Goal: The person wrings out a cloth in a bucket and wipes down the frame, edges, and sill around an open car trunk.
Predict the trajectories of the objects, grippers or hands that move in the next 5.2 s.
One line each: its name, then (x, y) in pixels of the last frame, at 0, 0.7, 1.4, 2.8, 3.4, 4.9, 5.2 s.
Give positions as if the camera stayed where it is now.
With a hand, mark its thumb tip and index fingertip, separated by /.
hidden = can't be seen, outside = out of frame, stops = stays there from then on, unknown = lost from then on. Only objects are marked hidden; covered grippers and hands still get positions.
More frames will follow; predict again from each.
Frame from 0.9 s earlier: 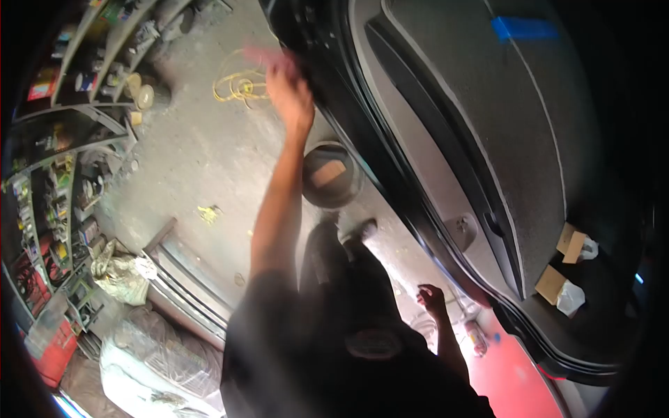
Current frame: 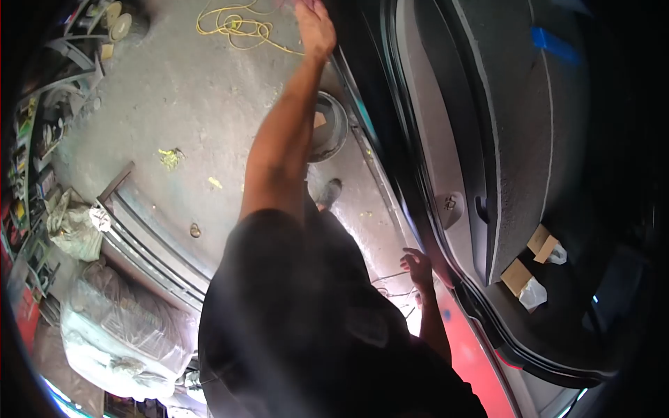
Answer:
pink cloth: (297, 5) (349, 23) (286, 8) outside outside outside (321, 6)
left hand: (327, 11)/outside (373, 57)/(361, 35) (307, 9)/(308, 5) (350, 33)/(357, 26) (353, 6)/outside (315, 7)/(317, 0) (314, 17)/(318, 11)
right hand: (406, 258)/(403, 252) (402, 247)/(397, 241) (393, 277)/(390, 274) (341, 249)/(338, 243) (363, 253)/(360, 246) (331, 2)/outside (330, 7)/outside

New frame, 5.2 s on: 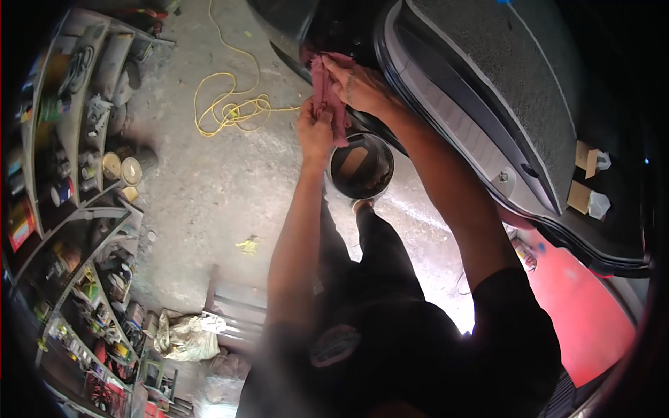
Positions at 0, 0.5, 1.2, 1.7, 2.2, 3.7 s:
pink cloth: (328, 91) (330, 120) outside outside outside outside
left hand: (331, 106)/(328, 97) (334, 129)/(329, 114) (293, 204)/(295, 189) (304, 205)/(309, 199) (276, 218)/(279, 213) (280, 259)/(283, 255)
right hand: (335, 87)/(326, 57) (322, 108)/(319, 104) (323, 9)/outside (420, 20)/outside outside (401, 15)/outside

